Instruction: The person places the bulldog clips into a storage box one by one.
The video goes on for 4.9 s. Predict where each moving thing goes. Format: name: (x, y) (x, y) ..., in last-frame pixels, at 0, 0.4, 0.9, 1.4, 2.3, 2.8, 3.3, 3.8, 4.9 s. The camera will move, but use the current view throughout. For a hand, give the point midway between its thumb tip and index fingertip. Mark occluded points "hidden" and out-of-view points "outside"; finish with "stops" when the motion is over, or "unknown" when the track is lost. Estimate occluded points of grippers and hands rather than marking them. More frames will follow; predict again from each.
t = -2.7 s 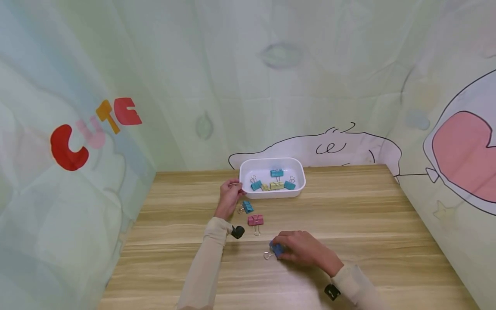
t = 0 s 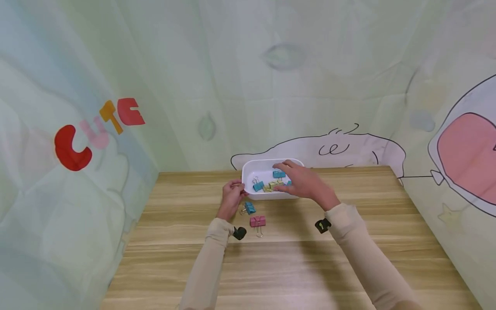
pink bulldog clip: (257, 222) (257, 222) (257, 222) (257, 222) (258, 223) (263, 209) (266, 185) (268, 171) (275, 186)
right hand: (264, 178) (256, 200) (251, 219) (251, 221) (253, 223) (255, 210) (259, 187) (261, 172) (259, 164)

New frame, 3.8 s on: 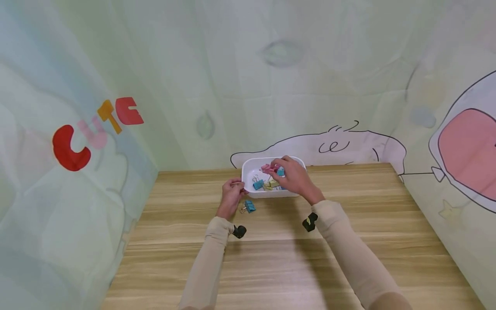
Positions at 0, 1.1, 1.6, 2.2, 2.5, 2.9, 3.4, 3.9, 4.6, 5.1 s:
pink bulldog clip: (268, 170) (275, 185) stops
teal bulldog clip: (250, 207) (250, 207) (250, 207) (250, 207) (250, 207) (250, 206) (251, 205) (251, 205) (251, 192) (263, 162)
right hand: (260, 171) (258, 163) (248, 175) (241, 203) (240, 205) (240, 207) (244, 207) (244, 207) (244, 193) (255, 167)

